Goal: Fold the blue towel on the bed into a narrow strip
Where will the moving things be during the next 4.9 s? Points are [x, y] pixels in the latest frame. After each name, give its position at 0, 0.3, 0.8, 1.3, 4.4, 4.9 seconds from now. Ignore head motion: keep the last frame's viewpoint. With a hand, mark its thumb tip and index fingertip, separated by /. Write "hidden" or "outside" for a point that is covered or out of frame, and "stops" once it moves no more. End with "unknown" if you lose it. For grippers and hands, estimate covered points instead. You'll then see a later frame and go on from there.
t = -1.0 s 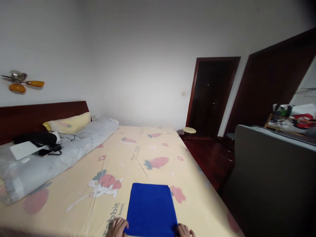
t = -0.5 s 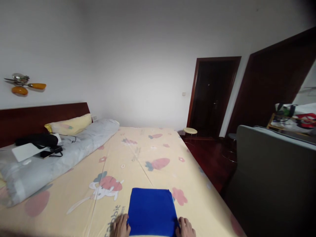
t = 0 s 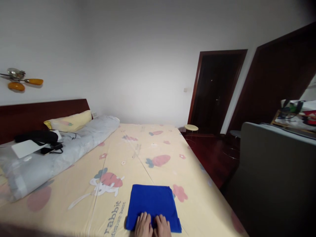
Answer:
left hand: [147, 226]/[149, 215] [135, 225]/[137, 215] [127, 226]/[131, 222] [149, 227]/[152, 215] unknown
right hand: [157, 227]/[154, 218] [168, 226]/[168, 218] [175, 228]/[174, 227] [155, 226]/[152, 216] unknown

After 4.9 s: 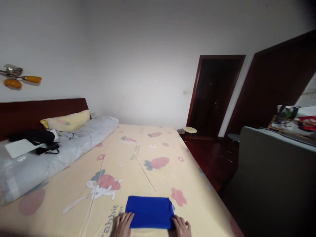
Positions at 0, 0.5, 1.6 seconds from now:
blue towel: [150, 213] [150, 223] [150, 220]
left hand: [125, 232]/[134, 214] [123, 228]/[127, 220] [135, 231]/[138, 211]
right hand: [176, 230]/[170, 219] [175, 224]/[172, 217] [162, 230]/[163, 214]

